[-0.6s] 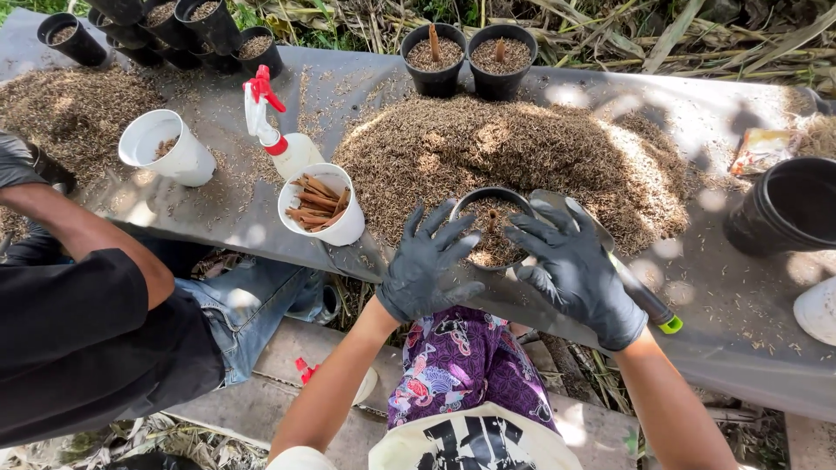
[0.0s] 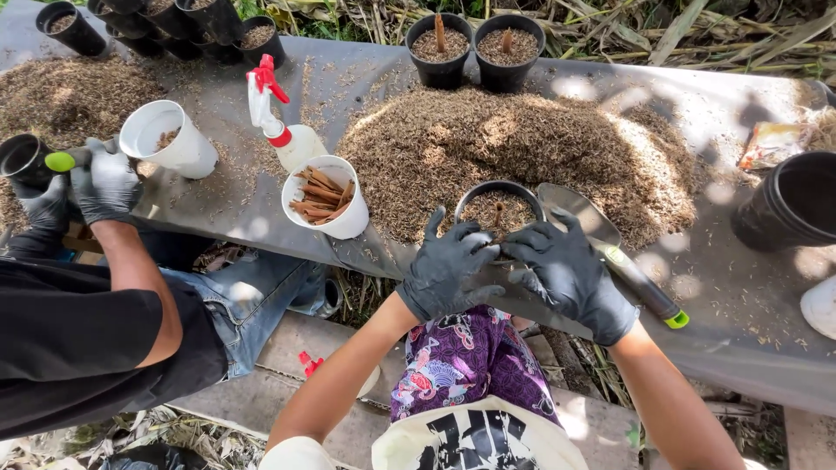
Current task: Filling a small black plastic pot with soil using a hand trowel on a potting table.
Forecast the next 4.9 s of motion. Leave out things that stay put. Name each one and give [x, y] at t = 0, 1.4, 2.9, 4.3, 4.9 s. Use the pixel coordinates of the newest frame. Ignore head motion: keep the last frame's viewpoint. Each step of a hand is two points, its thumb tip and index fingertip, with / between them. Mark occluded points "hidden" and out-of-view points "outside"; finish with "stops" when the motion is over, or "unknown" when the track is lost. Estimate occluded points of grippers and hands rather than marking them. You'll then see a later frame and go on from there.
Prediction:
left hand: [505, 284]/[498, 250] [488, 268]/[485, 220] [494, 272]/[484, 236] [495, 268]/[492, 251] [494, 261]/[488, 250]
right hand: [513, 285]/[508, 249] [510, 254]/[517, 220] [501, 275]/[497, 233] [505, 268]/[513, 254] [507, 267]/[516, 252]

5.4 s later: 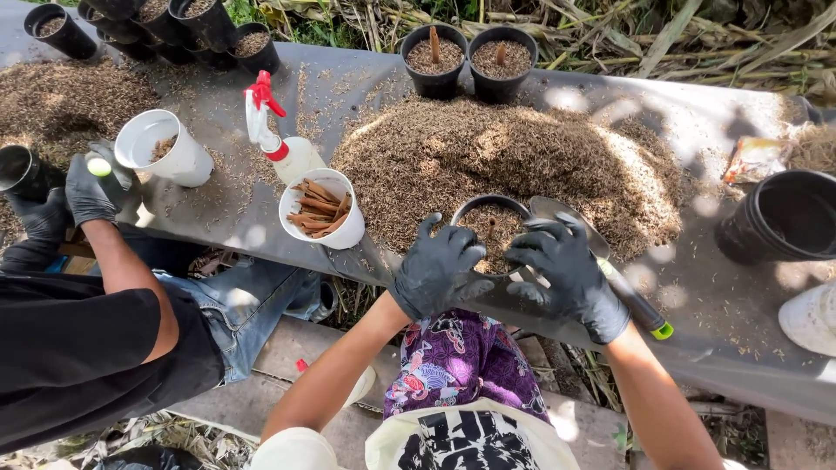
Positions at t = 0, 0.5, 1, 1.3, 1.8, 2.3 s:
left hand: [496, 267]/[480, 246] [490, 280]/[452, 211] [479, 267]/[451, 214] [479, 267]/[452, 214] [481, 271]/[454, 218] [441, 259]/[439, 226]
right hand: [510, 271]/[514, 250] [519, 264]/[537, 217] [527, 242]/[529, 219] [520, 236]/[527, 223] [529, 238]/[535, 229] [537, 237]/[542, 226]

